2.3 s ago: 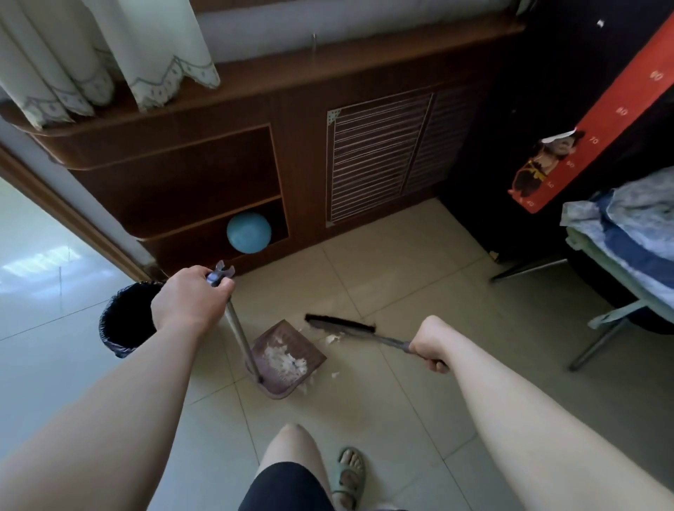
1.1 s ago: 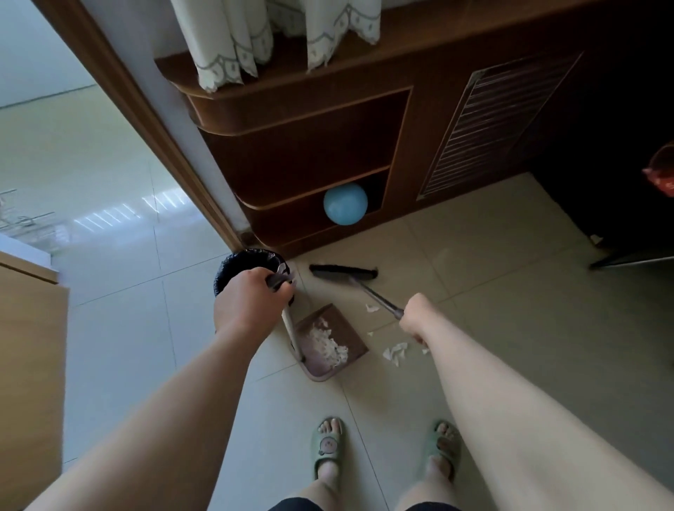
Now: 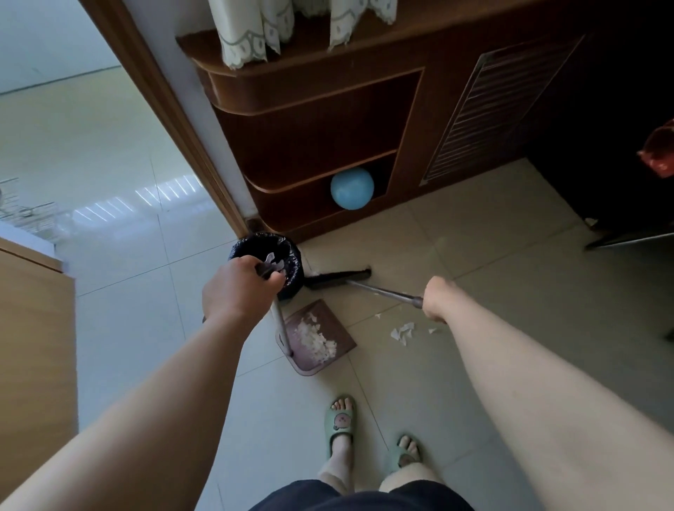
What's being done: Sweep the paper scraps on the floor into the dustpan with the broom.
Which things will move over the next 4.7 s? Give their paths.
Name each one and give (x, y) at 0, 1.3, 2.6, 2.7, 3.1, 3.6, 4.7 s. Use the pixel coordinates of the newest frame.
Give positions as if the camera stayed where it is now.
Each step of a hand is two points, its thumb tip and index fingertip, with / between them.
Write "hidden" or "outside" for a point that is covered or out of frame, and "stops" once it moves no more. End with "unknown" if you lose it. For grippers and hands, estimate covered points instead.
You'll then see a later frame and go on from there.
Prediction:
grey long-handled broom: (356, 283) (348, 313) (290, 351) (289, 349) (349, 356) (399, 388) (513, 373)
mauve long-handled dustpan: (315, 337) (308, 395) (224, 397) (223, 400) (237, 402) (309, 404) (441, 428)
pile of white paper scraps: (316, 338) (310, 396) (225, 398) (224, 401) (239, 403) (310, 404) (441, 429)
left hand: (278, 269)/(263, 276) (260, 315)/(249, 321) (199, 296)/(182, 299) (196, 294)/(176, 299) (222, 295)/(203, 296) (295, 291)/(270, 303) (419, 352)/(404, 360)
right hand: (426, 309)/(433, 301) (401, 338)/(409, 338) (361, 388)/(360, 397) (354, 387)/(354, 393) (419, 414)/(417, 422) (523, 431)/(531, 444) (621, 444)/(619, 441)

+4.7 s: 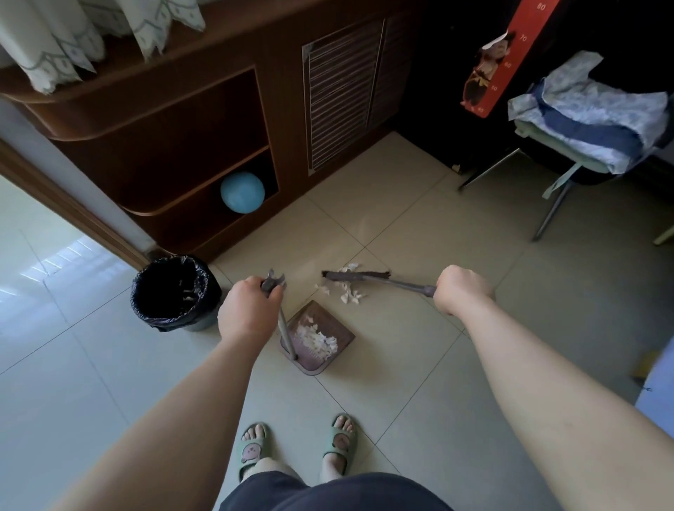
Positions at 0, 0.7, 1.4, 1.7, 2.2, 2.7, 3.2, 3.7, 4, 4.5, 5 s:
grey long-handled broom: (369, 278) (376, 320) (366, 286) (359, 283) (350, 308) (376, 240) (364, 261) (352, 288) (346, 286) (339, 260) (309, 283)
mauve long-handled dustpan: (316, 337) (336, 335) (313, 340) (311, 335) (312, 331) (314, 303) (316, 296) (316, 314) (314, 319) (287, 331) (276, 327)
pile of white paper scraps: (316, 338) (339, 340) (317, 342) (314, 336) (317, 335) (317, 307) (318, 299) (320, 318) (315, 321) (288, 332) (278, 328)
left hand: (278, 282)/(272, 295) (310, 289)/(300, 300) (279, 293)/(273, 305) (275, 286)/(270, 298) (282, 273)/(277, 287) (284, 252)/(279, 268) (284, 241)/(280, 257) (283, 260)/(277, 276) (277, 269)/(271, 282) (236, 281)/(234, 297) (230, 278)/(226, 296)
right hand: (447, 296)/(446, 295) (455, 308)/(464, 304) (427, 283)/(433, 276) (414, 288)/(414, 284) (437, 277)/(445, 272) (443, 250)/(448, 249) (424, 271)/(428, 269) (419, 267)/(435, 260) (410, 265)/(435, 264) (399, 248)/(409, 246) (371, 270)/(375, 266)

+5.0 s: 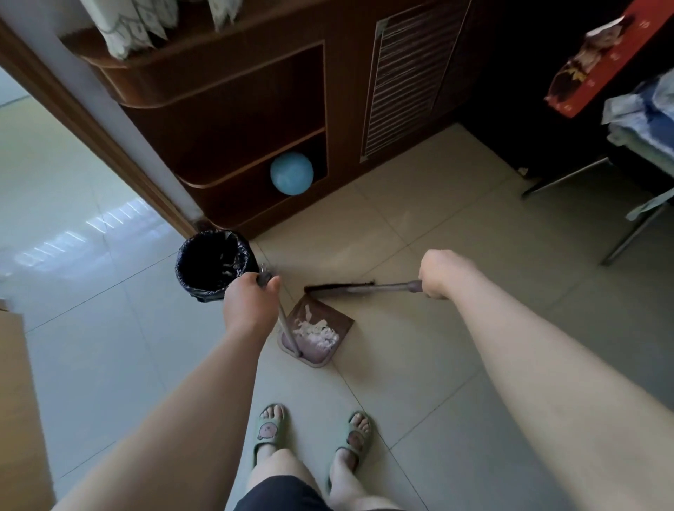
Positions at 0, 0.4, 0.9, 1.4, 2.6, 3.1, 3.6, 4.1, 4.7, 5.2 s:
grey long-handled broom: (354, 288) (354, 305) (391, 303) (273, 397) (317, 500) outside (96, 458) outside outside outside
mauve long-handled dustpan: (315, 331) (318, 346) (286, 376) (230, 403) outside outside outside outside outside outside
pile of white paper scraps: (317, 333) (320, 349) (287, 380) (229, 407) outside outside outside outside outside outside
left hand: (275, 273)/(268, 291) (273, 286)/(265, 302) (224, 310)/(221, 325) (199, 347)/(189, 359) (99, 491)/(86, 499) (44, 505)/outside outside outside outside outside
right hand: (424, 285)/(428, 280) (461, 282)/(470, 274) (451, 329)/(464, 336) (363, 421)/(365, 441) outside outside (157, 506)/outside outside outside/(7, 467) outside

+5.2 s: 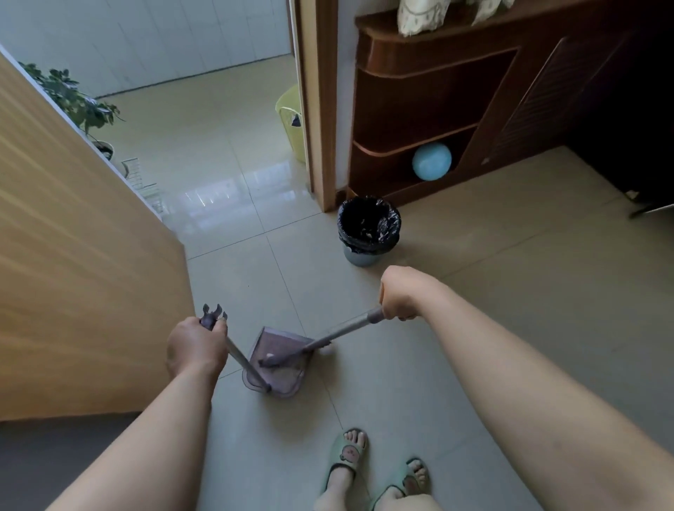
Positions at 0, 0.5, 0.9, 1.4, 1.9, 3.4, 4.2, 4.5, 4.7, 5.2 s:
grey long-handled broom: (310, 347) (396, 321) (512, 345) outside (640, 424) (416, 344) (628, 344) outside outside outside
mauve long-handled dustpan: (279, 362) (340, 347) (434, 358) (556, 392) (538, 403) (373, 349) (535, 345) (616, 373) (662, 394) outside
pile of white paper scraps: (282, 365) (345, 354) (437, 367) (560, 401) (540, 410) (377, 356) (536, 350) (615, 377) (661, 398) outside
left hand: (222, 316)/(219, 335) (300, 294)/(294, 305) (408, 294)/(400, 301) (533, 324)/(515, 325) (498, 336)/(485, 340) (356, 287)/(348, 302) (515, 285)/(503, 294) (601, 303)/(579, 310) (642, 315)/(617, 322) outside/(673, 330)
right hand: (378, 317)/(393, 314) (486, 337)/(509, 338) (636, 410)/(649, 420) outside outside (483, 340)/(511, 345) outside outside outside outside

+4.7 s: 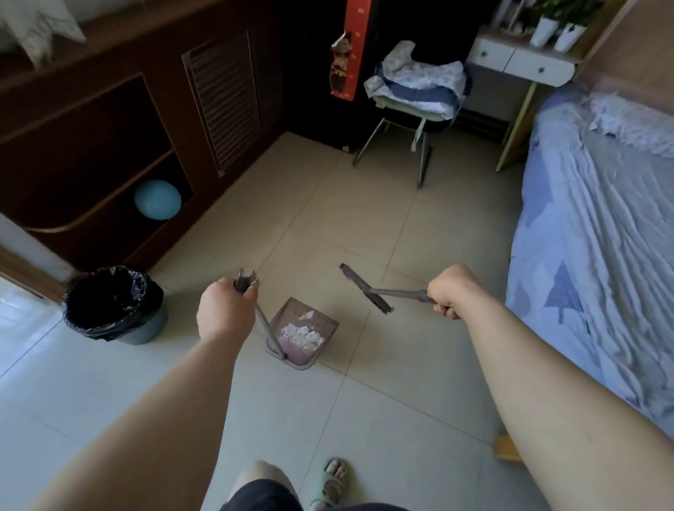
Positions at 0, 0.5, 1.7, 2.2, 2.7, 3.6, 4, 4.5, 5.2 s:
grey long-handled broom: (377, 291) (422, 303) (438, 208) (391, 174) (306, 171) (139, 249) (152, 230) (114, 292) (173, 232)
mauve long-handled dustpan: (301, 333) (338, 316) (343, 229) (334, 208) (273, 215) (136, 281) (108, 300) (108, 324) (132, 327)
pile of white paper scraps: (302, 337) (339, 320) (344, 231) (336, 211) (275, 217) (136, 283) (110, 303) (110, 327) (137, 329)
left hand: (251, 284)/(245, 299) (300, 264)/(293, 276) (306, 189)/(302, 200) (284, 179)/(281, 188) (223, 190)/(219, 201) (92, 254)/(90, 266) (47, 290)/(41, 303) (59, 310)/(45, 320) (54, 306)/(42, 322)
right hand: (438, 298)/(434, 302) (465, 318)/(463, 316) (447, 223)/(444, 223) (397, 193)/(394, 191) (320, 189)/(321, 182) (193, 226)/(195, 227) (197, 229)/(190, 229) (176, 254)/(172, 250) (238, 214)/(230, 215)

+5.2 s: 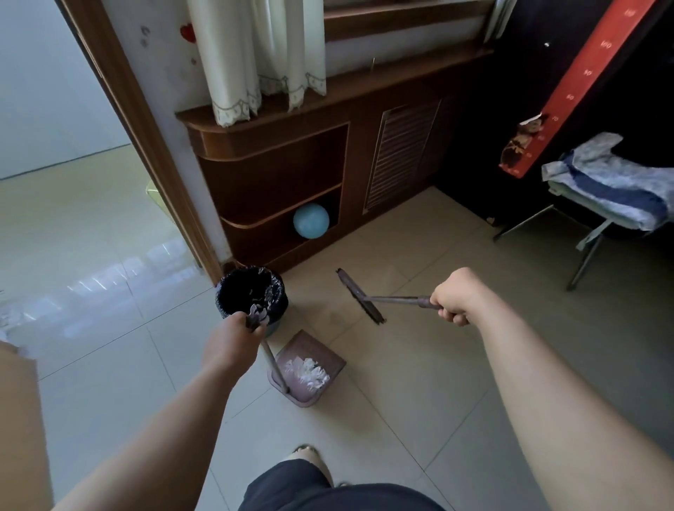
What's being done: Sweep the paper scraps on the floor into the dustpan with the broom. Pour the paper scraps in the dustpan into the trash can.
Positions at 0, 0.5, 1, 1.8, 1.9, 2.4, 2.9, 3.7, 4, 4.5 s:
grey long-handled broom: (375, 299) (376, 299) (348, 272) (246, 281) (238, 287) (224, 303) (227, 286) (215, 284) (205, 291) (209, 315)
mauve long-handled dustpan: (305, 368) (330, 347) (287, 319) (130, 294) (116, 296) (94, 301) (109, 303) (135, 298) (147, 300) (165, 302)
pile of white paper scraps: (309, 372) (333, 350) (286, 324) (129, 303) (113, 304) (91, 308) (106, 310) (134, 304) (145, 305) (160, 310)
left hand: (259, 324)/(247, 334) (264, 304)/(251, 322) (210, 253)/(195, 281) (56, 231)/(35, 233) (49, 231)/(28, 230) (79, 226)/(65, 219) (110, 236)/(97, 232) (156, 243)/(151, 230) (167, 249)/(162, 235) (181, 272)/(176, 260)
right hand: (442, 305)/(439, 307) (435, 312)/(436, 314) (406, 291)/(405, 288) (302, 309)/(303, 304) (293, 311)/(294, 308) (290, 320)/(283, 324) (284, 302)/(286, 301) (288, 294)/(291, 297) (276, 305)/(278, 303) (251, 322)/(254, 333)

